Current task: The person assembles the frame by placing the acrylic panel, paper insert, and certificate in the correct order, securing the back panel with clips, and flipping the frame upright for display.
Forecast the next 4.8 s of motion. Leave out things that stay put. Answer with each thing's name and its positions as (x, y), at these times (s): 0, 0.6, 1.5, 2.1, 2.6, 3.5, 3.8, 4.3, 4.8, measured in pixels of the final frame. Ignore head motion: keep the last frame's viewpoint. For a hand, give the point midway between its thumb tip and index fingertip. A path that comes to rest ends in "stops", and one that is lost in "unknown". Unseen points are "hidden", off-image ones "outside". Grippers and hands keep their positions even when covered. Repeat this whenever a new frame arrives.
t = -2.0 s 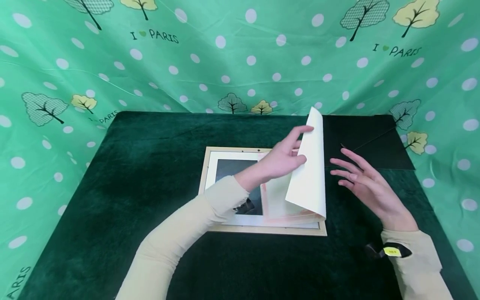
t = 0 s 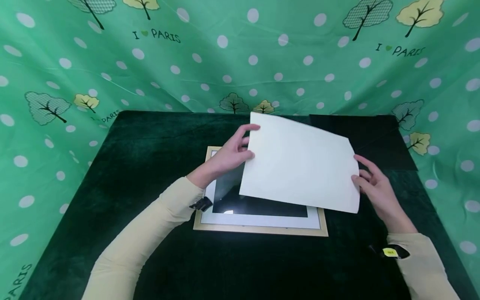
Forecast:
pink-bordered paper certificate: (300, 164) (272, 185) (262, 187) stops
left hand: (253, 139) (219, 164) (211, 176) (210, 178) (209, 179) (212, 171) (225, 167) (256, 159) (288, 148)
right hand: (354, 164) (324, 177) (311, 184) (312, 186) (312, 189) (336, 172) (379, 154) (399, 151) (397, 149)

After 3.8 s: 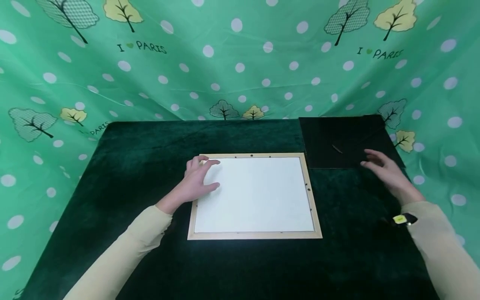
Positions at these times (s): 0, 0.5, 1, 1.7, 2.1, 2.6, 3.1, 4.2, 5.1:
black back panel with stand: (349, 141) (349, 141) (350, 141) (352, 144) (355, 141) (356, 140) (358, 140) (328, 151) (284, 176)
left hand: (216, 173) (247, 165) (277, 152) (308, 134) (314, 133) (311, 131) (312, 132) (280, 137) (231, 169)
right hand: (366, 154) (385, 149) (383, 148) (395, 141) (400, 134) (406, 133) (408, 135) (372, 152) (327, 177)

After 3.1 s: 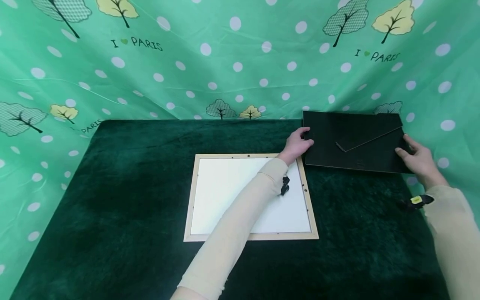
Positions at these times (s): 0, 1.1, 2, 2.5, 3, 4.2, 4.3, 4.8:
black back panel with stand: (355, 142) (324, 153) (280, 177) (257, 191) (251, 194) stops
left hand: (309, 133) (277, 138) (227, 169) (202, 186) (196, 190) (192, 188) stops
right hand: (404, 138) (369, 154) (324, 179) (301, 192) (293, 194) (292, 189) stops

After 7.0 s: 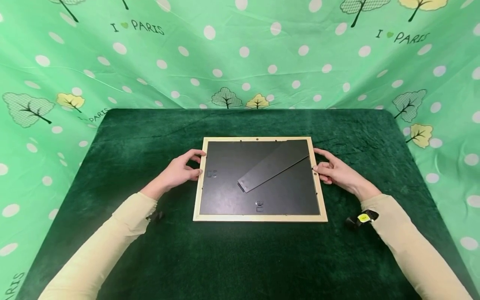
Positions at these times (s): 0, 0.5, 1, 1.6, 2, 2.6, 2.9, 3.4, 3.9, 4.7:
right hand: (312, 157) (311, 154) (310, 154) (307, 155) (306, 155) (306, 155) (309, 158) (315, 173) stops

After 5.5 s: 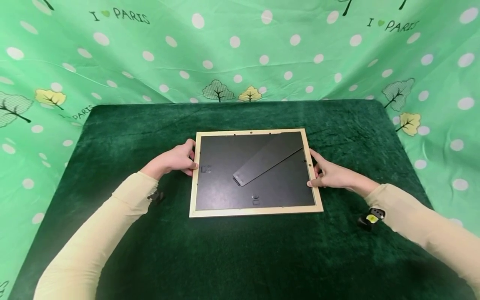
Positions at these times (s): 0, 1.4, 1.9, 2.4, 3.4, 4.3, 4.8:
left hand: (194, 157) (193, 151) (194, 151) (195, 150) (196, 150) (228, 144) (227, 145)
right hand: (306, 164) (271, 145) (269, 147) stops

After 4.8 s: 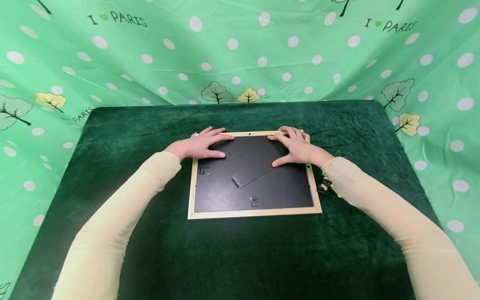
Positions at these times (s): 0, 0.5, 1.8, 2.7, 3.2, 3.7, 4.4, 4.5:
right hand: (268, 151) (268, 151) (269, 154) (272, 188) stops

